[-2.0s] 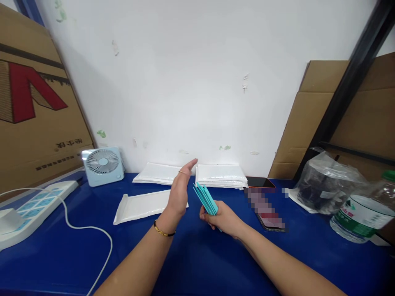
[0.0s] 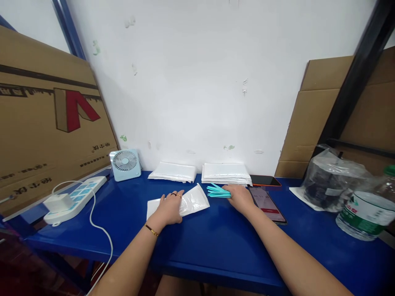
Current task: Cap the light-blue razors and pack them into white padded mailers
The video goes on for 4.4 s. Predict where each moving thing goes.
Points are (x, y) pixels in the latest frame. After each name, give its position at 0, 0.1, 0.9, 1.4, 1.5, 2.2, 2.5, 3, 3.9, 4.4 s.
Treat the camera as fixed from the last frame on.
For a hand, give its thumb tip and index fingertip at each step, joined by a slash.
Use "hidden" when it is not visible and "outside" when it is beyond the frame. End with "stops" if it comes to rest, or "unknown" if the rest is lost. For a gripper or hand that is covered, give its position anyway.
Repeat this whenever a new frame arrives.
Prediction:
white padded mailer: (180, 204) (182, 204) (188, 201) (190, 209) (188, 210) (192, 211) (193, 214) (213, 220) (211, 221) (211, 217)
left hand: (177, 219)/(184, 192) (177, 217)/(185, 194) (186, 210)/(189, 199) (206, 215)/(205, 200) (206, 212)/(206, 201) (211, 232)/(219, 207) (212, 240)/(219, 214) (197, 251)/(204, 253) (196, 253)/(201, 256) (196, 234)/(196, 237)
right hand: (228, 195)/(224, 193) (229, 194)/(224, 193) (230, 190)/(227, 191) (215, 194)/(208, 188) (215, 196)/(207, 189) (214, 191)/(208, 185) (235, 211)/(223, 209) (223, 246)/(221, 238) (222, 246)/(212, 227) (228, 251)/(222, 241)

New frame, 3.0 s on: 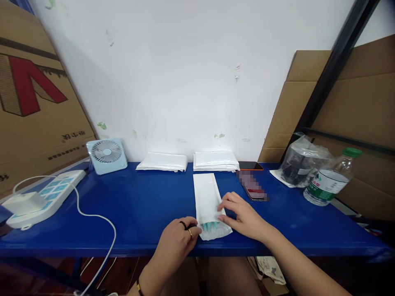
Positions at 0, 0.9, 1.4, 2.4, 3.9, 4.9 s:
white padded mailer: (209, 204) (208, 205) (207, 202) (209, 203) (217, 155) (217, 155)
white padded mailer: hidden hidden hidden hidden (162, 158) (185, 171)
white padded mailer: hidden hidden hidden hidden (161, 164) (172, 173)
left hand: (196, 232)/(202, 233) (196, 234)/(200, 236) (193, 217)/(194, 221) (195, 220)/(195, 223) (176, 171)/(174, 160) (197, 183)/(203, 172)
right hand: (221, 225)/(218, 218) (218, 225)/(209, 209) (224, 228)/(219, 221) (221, 222)/(224, 222) (237, 149)/(241, 144) (203, 170)/(201, 169)

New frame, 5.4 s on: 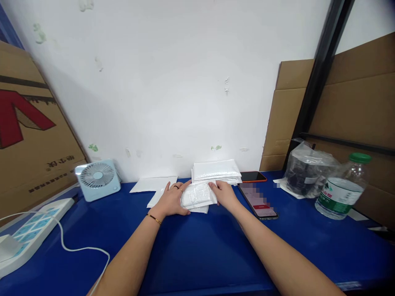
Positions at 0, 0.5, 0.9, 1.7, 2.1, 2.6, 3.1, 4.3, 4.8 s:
white padded mailer: (188, 195) (192, 182) (192, 180) (150, 227) (142, 238) (153, 236) (174, 200) (151, 239) (151, 239)
white padded mailer: (176, 205) (176, 205) (176, 205) (176, 205) (176, 205) (176, 205) (176, 205) (184, 198) (163, 171)
bunch of light-blue razors: hidden hidden hidden (219, 212) (213, 225) (217, 224) stops
left hand: (189, 213)/(190, 181) (188, 187)/(203, 175) (191, 187)/(203, 175) (127, 242)/(151, 216) (158, 254)/(165, 221) (162, 254)/(176, 219) (185, 219)/(196, 203) (171, 204)/(180, 196) (148, 182)/(153, 174)
right hand: (209, 184)/(213, 192) (220, 186)/(214, 183) (219, 187)/(216, 191) (232, 192)/(233, 204) (223, 202)/(227, 211) (228, 197)/(230, 207) (230, 194)/(230, 202) (222, 203)/(222, 204) (222, 202)/(222, 204)

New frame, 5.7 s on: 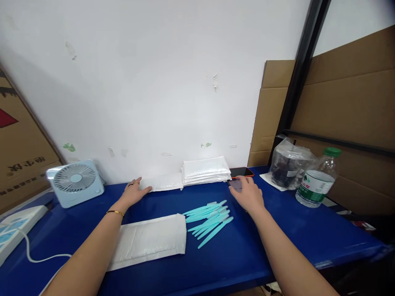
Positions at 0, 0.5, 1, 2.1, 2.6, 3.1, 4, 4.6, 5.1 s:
light-blue razor: hidden hidden (204, 208) (201, 198) hidden hidden hidden hidden hidden
light-blue razor: hidden hidden hidden hidden (203, 211) (197, 198) (199, 197) hidden hidden
light-blue razor: hidden hidden hidden hidden hidden hidden (204, 209) (195, 202) (199, 200)
left hand: (152, 186)/(142, 177) (167, 222)/(169, 209) (193, 211)/(191, 207) (198, 207)/(192, 209) (192, 200)/(189, 202) (191, 201)/(189, 200) (194, 207)/(192, 207) (187, 204)/(184, 204) (191, 206)/(190, 209)
right hand: (230, 187)/(235, 180) (240, 193)/(248, 178) (225, 208)/(224, 205) (215, 203)/(216, 202) (211, 197)/(211, 196) (213, 195)/(213, 195) (215, 205)/(217, 203) (217, 195)/(219, 194) (215, 201)/(217, 202)

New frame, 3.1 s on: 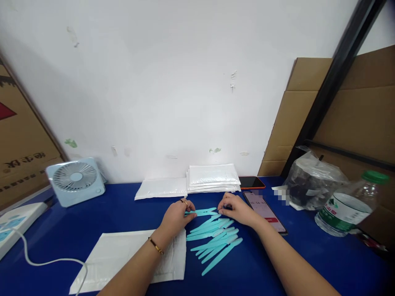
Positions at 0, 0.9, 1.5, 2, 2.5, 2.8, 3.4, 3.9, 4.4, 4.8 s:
light-blue razor: hidden (210, 227) (200, 216) (205, 215) hidden hidden hidden hidden hidden hidden
light-blue razor: hidden hidden (210, 227) (209, 222) (208, 219) hidden hidden hidden hidden hidden
light-blue razor: hidden hidden (214, 230) (214, 230) (211, 227) (205, 219) hidden hidden hidden hidden
light-blue razor: hidden hidden (204, 238) (204, 238) (204, 238) (204, 238) (208, 232) (207, 223) hidden hidden
light-blue razor: hidden hidden hidden hidden hidden hidden hidden (213, 244) (214, 243) (209, 221)
left hand: (196, 216)/(194, 214) (200, 225)/(197, 223) (191, 219)/(188, 218) (196, 222)/(194, 225) (202, 229)/(198, 227) (190, 221)/(188, 222) (198, 233)/(196, 235) (198, 223)/(195, 224) (206, 245)/(201, 245) (194, 224)/(190, 226)
right hand: (221, 211)/(221, 211) (224, 225)/(226, 222) (226, 213)/(228, 212) (223, 220)/(226, 221) (231, 229)/(232, 226) (227, 216)/(230, 216) (221, 232)/(223, 230) (233, 225)/(234, 224) (232, 238)/(232, 235) (226, 219)/(231, 225)

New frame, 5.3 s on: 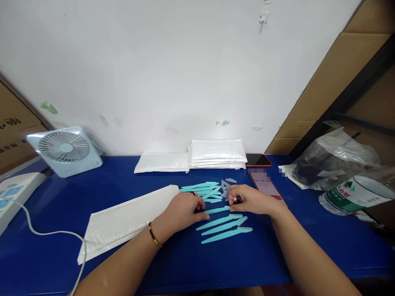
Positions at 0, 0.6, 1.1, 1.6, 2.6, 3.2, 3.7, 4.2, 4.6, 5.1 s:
bunch of light-blue razors: (204, 191) (204, 191) (204, 191) (204, 191) (204, 191) (204, 191) (204, 191) (209, 193) (207, 210) (207, 210)
light-blue razor: (217, 210) (212, 201) hidden hidden hidden hidden hidden hidden hidden hidden
light-blue razor: (218, 222) (215, 221) (205, 198) hidden hidden hidden hidden hidden hidden hidden
light-blue razor: (223, 227) (223, 227) (223, 227) (221, 216) hidden hidden hidden hidden hidden hidden
light-blue razor: (227, 235) (227, 235) (227, 235) (227, 235) (215, 202) (206, 207) (206, 207) hidden hidden hidden
light-blue razor: hidden hidden hidden hidden hidden (206, 186) (209, 186) (213, 171) (212, 181) (204, 184)
clear razor cap: hidden hidden hidden hidden hidden (232, 179) (224, 184) (233, 171) (226, 180) (226, 181)
left hand: (209, 215)/(203, 212) (207, 211)/(202, 208) (195, 200)/(194, 201) (211, 219)/(206, 219) (202, 205)/(198, 208) (194, 183)/(192, 191) (195, 184)/(195, 190) (208, 205)/(207, 186) (205, 195)/(205, 184) (195, 185)/(197, 185)
right hand: (231, 210)/(233, 208) (233, 218)/(235, 214) (233, 197)/(234, 197) (237, 218)/(238, 215) (236, 199)/(231, 197) (236, 175)/(234, 179) (226, 179)/(227, 186) (235, 171)/(232, 174) (227, 176)/(224, 179) (227, 178)/(225, 179)

